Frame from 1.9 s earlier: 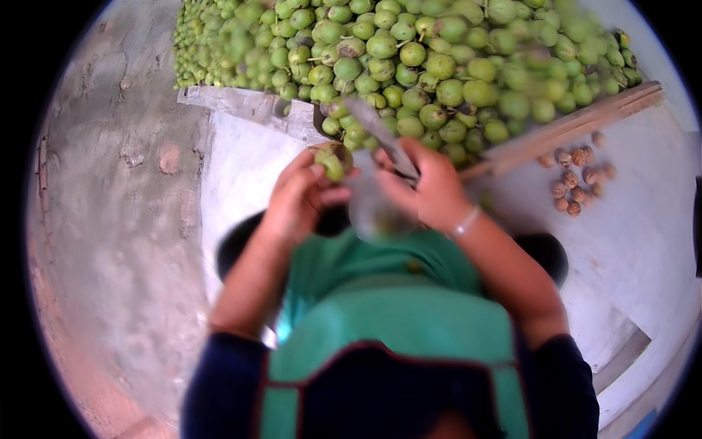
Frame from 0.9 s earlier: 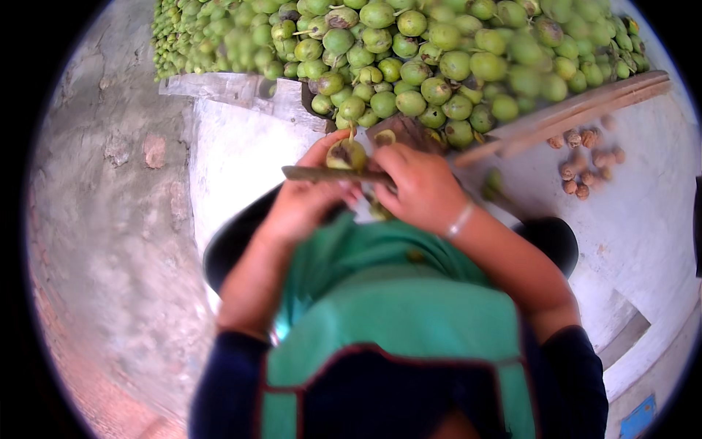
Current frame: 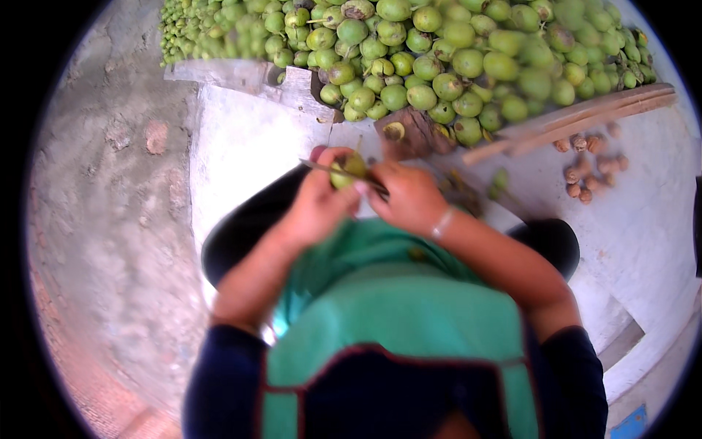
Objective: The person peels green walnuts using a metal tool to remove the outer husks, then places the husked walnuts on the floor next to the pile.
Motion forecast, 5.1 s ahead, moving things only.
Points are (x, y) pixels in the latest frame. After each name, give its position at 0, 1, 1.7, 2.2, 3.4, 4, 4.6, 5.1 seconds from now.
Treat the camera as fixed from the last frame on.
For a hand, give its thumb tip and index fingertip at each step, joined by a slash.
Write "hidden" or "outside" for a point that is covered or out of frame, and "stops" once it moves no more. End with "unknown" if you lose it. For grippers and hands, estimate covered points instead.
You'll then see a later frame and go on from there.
knife with black handle: (358, 178) (376, 172) (358, 175) (380, 164) (382, 140) (383, 145) (630, 136) (626, 131)
walnut: (348, 171) (349, 169) (352, 163) (344, 160) (362, 164) (365, 157) hidden hidden
left hand: (360, 182)/(353, 156) (339, 167)/(348, 157) (360, 181)/(351, 150) (349, 171)/(349, 147) (353, 171)/(353, 152) (356, 150)/(361, 147) (538, 102)/(539, 100) (489, 39)/(489, 34)
right hand: (369, 192)/(374, 183) (376, 182)/(380, 174) (378, 186)/(383, 174) (376, 178)/(380, 167) (367, 180)/(374, 153) (374, 172)/(381, 138) (614, 138)/(618, 139) (606, 132)/(610, 131)

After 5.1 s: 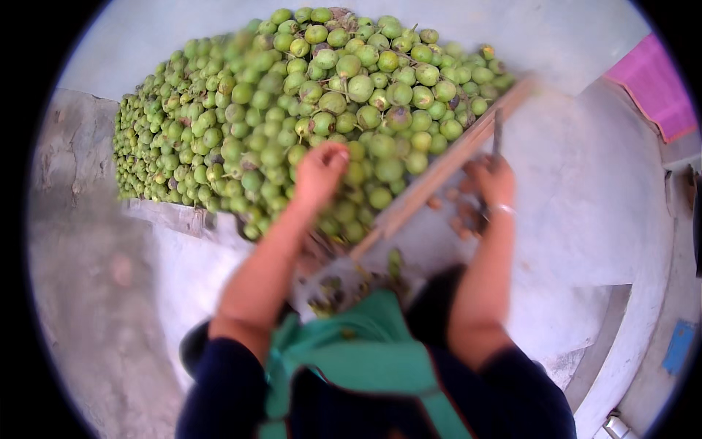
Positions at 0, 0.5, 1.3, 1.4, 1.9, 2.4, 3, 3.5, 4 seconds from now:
knife with black handle: (496, 151) (493, 146) (319, 215) (308, 225) (295, 259) (294, 295) (296, 297) (297, 297) (319, 300)
walnut: (324, 123) (318, 124) (298, 214) (290, 226) (271, 253) (251, 282) (266, 283) (267, 284) (286, 216)
left hand: (342, 154)/(343, 149) (325, 134)/(312, 110) (281, 212)/(297, 191) (285, 231)/(293, 204) (276, 269)/(297, 233) (258, 303)/(286, 271) (283, 307)/(290, 283) (281, 301)/(295, 283) (291, 223)/(301, 210)
right hand: (477, 167)/(483, 162) (476, 156)/(483, 147) (329, 225)/(330, 215) (319, 235)/(320, 227) (311, 277)/(316, 270) (287, 313)/(293, 308) (284, 311)/(289, 303) (290, 314)/(292, 308) (304, 309)/(305, 306)

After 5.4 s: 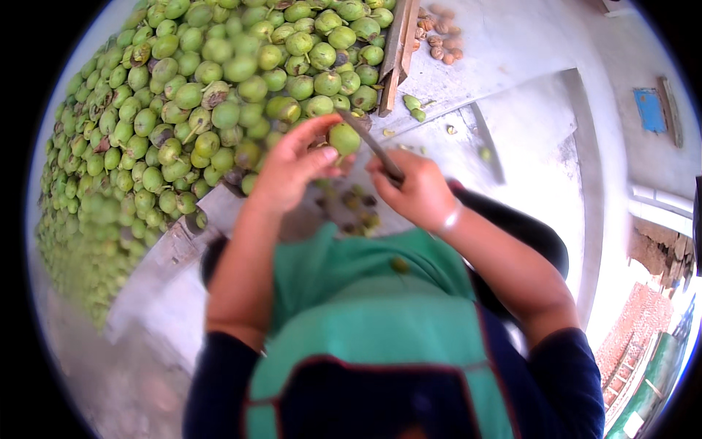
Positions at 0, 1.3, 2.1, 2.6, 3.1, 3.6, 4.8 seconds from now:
knife with black handle: (380, 154) (408, 163) (396, 154) (407, 149) (409, 154) (471, 60) (455, 81)
walnut: (344, 138) (366, 181) (376, 184) (391, 179) (381, 182) (451, 56) hidden
left hand: (335, 150)/(337, 119) (371, 195)/(377, 168) (376, 189)/(380, 174) (368, 179)/(370, 164) (368, 181)/(370, 168) (369, 187)/(365, 162) (209, 44)/(212, 33)
right hand: (379, 178)/(377, 169) (381, 188)/(384, 177) (386, 201)/(388, 175) (395, 190)/(388, 172) (386, 189)/(389, 170) (450, 61)/(455, 63) (433, 86)/(434, 81)

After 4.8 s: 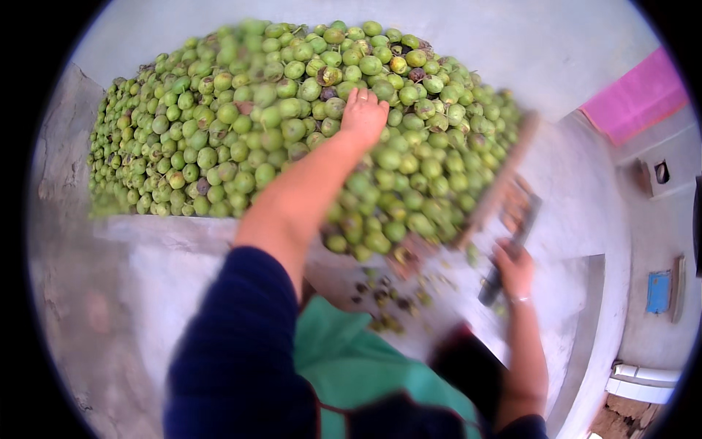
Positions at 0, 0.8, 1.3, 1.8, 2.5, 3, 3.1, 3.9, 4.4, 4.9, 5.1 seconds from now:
knife with black handle: (513, 248) (495, 272) (473, 268) (468, 270) (449, 201) (453, 219) (451, 224) (455, 195) (455, 124) (414, 101) (459, 154)
pair of green walnuts: (362, 99) (417, 202) (448, 258) (440, 264) (430, 158) hidden hidden hidden hidden hidden hidden
left hand: (372, 116)/(378, 107) (409, 218)/(413, 184) (431, 268)/(431, 252) (426, 280)/(437, 273) (399, 207)/(406, 202) (426, 257)/(426, 249) (427, 257)/(430, 249) (415, 241)/(415, 246) (385, 209)/(391, 213) (384, 202)/(389, 203) (384, 205)/(388, 204)
right hand: (498, 246)/(500, 243) (464, 282)/(469, 274) (442, 283)/(453, 267) (440, 288)/(450, 272) (446, 174)/(440, 175) (451, 203)/(448, 196) (440, 224)/(439, 212) (445, 218)/(448, 204) (446, 144)/(455, 131) (416, 138)/(428, 116) (445, 178)/(460, 161)

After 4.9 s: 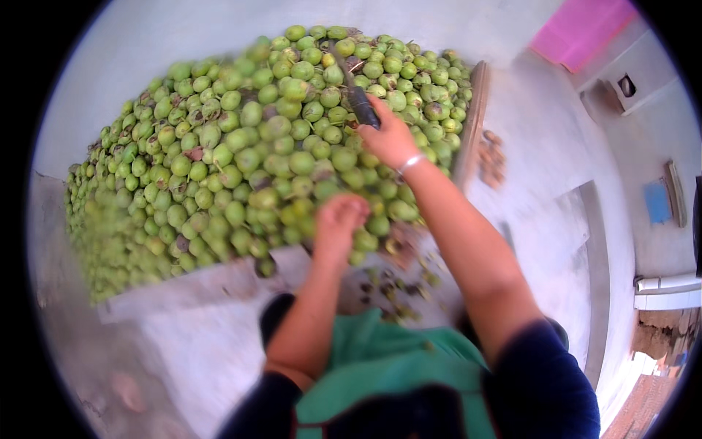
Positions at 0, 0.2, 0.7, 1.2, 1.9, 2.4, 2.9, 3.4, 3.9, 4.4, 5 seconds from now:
knife with black handle: (355, 92) (418, 130) (367, 128) (341, 135) (490, 174) (461, 180) (480, 221) (473, 243) (481, 235) (514, 159) (504, 161)
dark brown walnut: hidden hidden hidden hidden (354, 69) (426, 200) (448, 250) (451, 274) (458, 255) (491, 161) hidden
long thin twig: hidden hidden hidden hidden hidden (358, 167) (384, 187) (384, 196) stops
left hand: (357, 203)/(362, 201) (357, 205)/(362, 202) (350, 193)/(348, 180) (316, 134)/(303, 117) (364, 105)/(375, 79) (417, 207)/(426, 180) (429, 256)/(429, 233) (432, 274)/(431, 268) (433, 265)/(429, 258) (411, 255)/(412, 248) (399, 230)/(399, 223)
right hand: (369, 128)/(375, 102) (410, 158)/(421, 136) (358, 158)/(376, 132) (351, 170)/(358, 133) (467, 215)/(487, 193) (439, 205)/(440, 197) (455, 257)/(452, 238) (444, 287)/(459, 261) (457, 256)/(465, 247) (494, 157)/(497, 163) (470, 172)/(477, 168)

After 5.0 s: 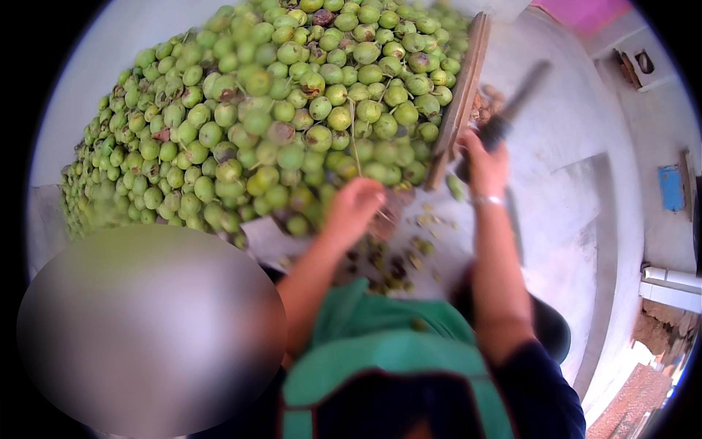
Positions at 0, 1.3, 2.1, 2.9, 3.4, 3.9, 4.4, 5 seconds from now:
knife with black handle: (502, 119) (426, 152) (433, 80) (458, 167) (442, 211) (435, 221) (442, 217) (463, 219)
green walnut with split husk: hidden (399, 153) (378, 84) stops
walnut: hidden hidden hidden (364, 153) (406, 235) (399, 251) (389, 230) (430, 244)
left hand: (376, 196)/(377, 188) (360, 193)/(359, 184) (336, 163)/(324, 142) (341, 143)/(366, 132) (390, 226)/(407, 218) (394, 227)/(402, 237) (381, 211)/(397, 227) (406, 250)/(406, 243)
right hand: (460, 130)/(470, 126) (405, 156)/(404, 156) (401, 94)/(404, 97) (429, 211)/(440, 197) (411, 249)/(425, 234) (402, 262)/(412, 243) (410, 261)/(425, 245) (431, 252)/(440, 240)

